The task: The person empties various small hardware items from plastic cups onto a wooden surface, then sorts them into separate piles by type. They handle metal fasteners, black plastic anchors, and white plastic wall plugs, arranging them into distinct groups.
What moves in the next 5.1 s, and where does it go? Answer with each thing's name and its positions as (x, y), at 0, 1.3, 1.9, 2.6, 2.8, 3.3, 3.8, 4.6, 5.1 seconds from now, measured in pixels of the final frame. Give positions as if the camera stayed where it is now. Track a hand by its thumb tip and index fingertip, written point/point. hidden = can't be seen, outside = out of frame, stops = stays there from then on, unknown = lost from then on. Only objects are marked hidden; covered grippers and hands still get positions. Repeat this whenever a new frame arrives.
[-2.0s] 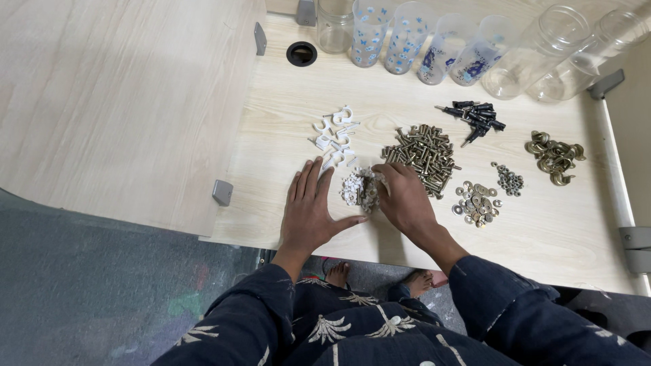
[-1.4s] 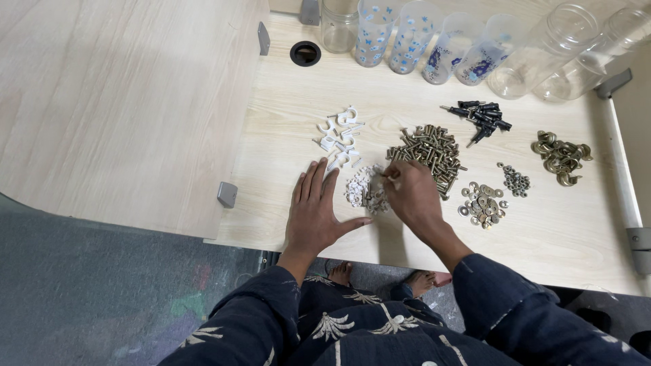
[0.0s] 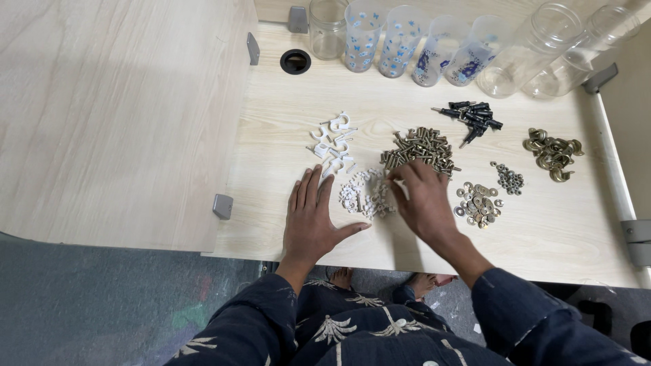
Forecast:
brass screw: (391, 179) (413, 177) hidden hidden hidden hidden hidden hidden hidden
left hand: (366, 228)/(328, 178) (367, 225)/(328, 176) (366, 226)/(329, 179) (369, 223)/(336, 183) (364, 219)/(346, 184) (354, 215)/(343, 199) (341, 205)/(339, 187) (345, 205)/(345, 182) (362, 221)/(345, 180)
right hand: (390, 186)/(393, 181) (408, 183)/(409, 177) (387, 199)/(389, 191) (383, 186)/(368, 164) (374, 203)/(360, 173) (401, 190)/(388, 168) (384, 197)/(359, 173) (387, 205)/(372, 186) (382, 214)/(374, 185)

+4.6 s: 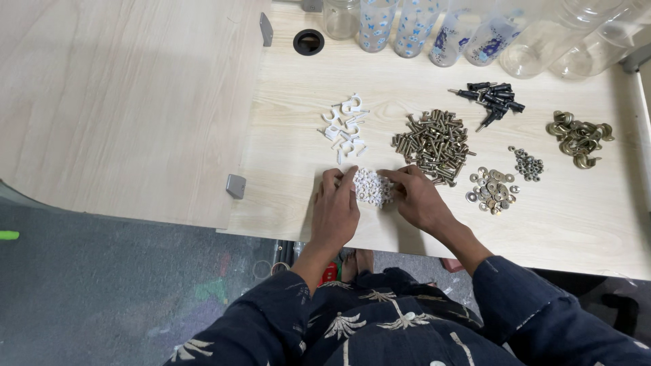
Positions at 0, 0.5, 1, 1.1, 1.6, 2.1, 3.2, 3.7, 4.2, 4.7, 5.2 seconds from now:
large clear plastic jar: (601, 39) (601, 39) (601, 39) (601, 39) (601, 39) (601, 39) (601, 39) (601, 39) outside outside outside
left hand: (353, 192)/(353, 169) (371, 209)/(353, 167) (382, 215)/(357, 167) (383, 214)/(358, 166) (388, 215)/(356, 163) (388, 216)/(356, 159) (517, 120)/(503, 115) outside/(633, 97) outside/(610, 78) outside/(617, 80) (609, 206)/(633, 83)
right hand: (397, 192)/(381, 173) (392, 202)/(384, 172) (389, 208)/(375, 172) (390, 207)/(376, 175) (405, 201)/(398, 175) (406, 190)/(401, 168) (614, 182)/(614, 175) outside outside outside outside/(647, 173)

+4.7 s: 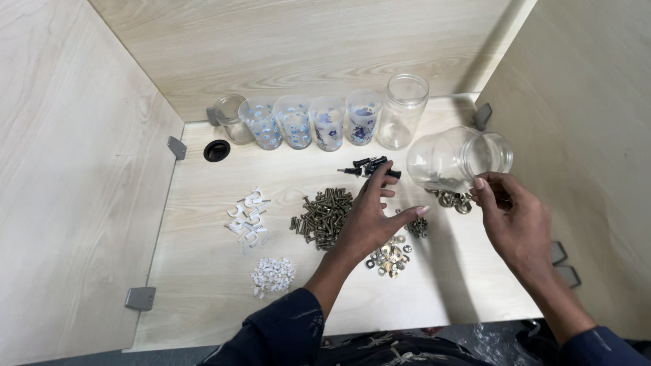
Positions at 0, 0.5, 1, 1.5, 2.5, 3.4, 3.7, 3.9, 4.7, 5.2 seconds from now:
large clear plastic jar: (458, 160) (367, 229) (388, 232) (373, 209) (372, 204) (374, 203) (379, 200) (383, 202) (373, 199) (381, 202)
brass hook clamp: hidden hidden hidden (472, 188) (438, 178) (355, 231) (360, 230) (363, 230) (354, 227) (360, 230)
brass hook clamp: hidden hidden hidden hidden hidden (469, 198) (471, 175) (454, 156) (359, 223) (363, 227)
brass hook clamp: hidden hidden hidden hidden hidden hidden hidden (468, 214) (457, 214) (435, 174)
left hand: (427, 214)/(386, 161) (380, 270)/(350, 176) (331, 216)/(339, 207) (326, 206)/(349, 208) (323, 200)/(340, 203) (322, 197)/(343, 201) (327, 195)/(346, 198) (331, 194)/(347, 196) (321, 196)/(341, 198) (329, 194)/(344, 201)
right hand: (477, 185)/(480, 180) (402, 240)/(396, 239) (434, 213)/(424, 227) (472, 184)/(483, 189) (446, 182)/(445, 181) (464, 200)/(469, 197) (478, 182)/(475, 182) (465, 171)/(463, 164) (459, 221)/(464, 219) (440, 188)/(444, 177)

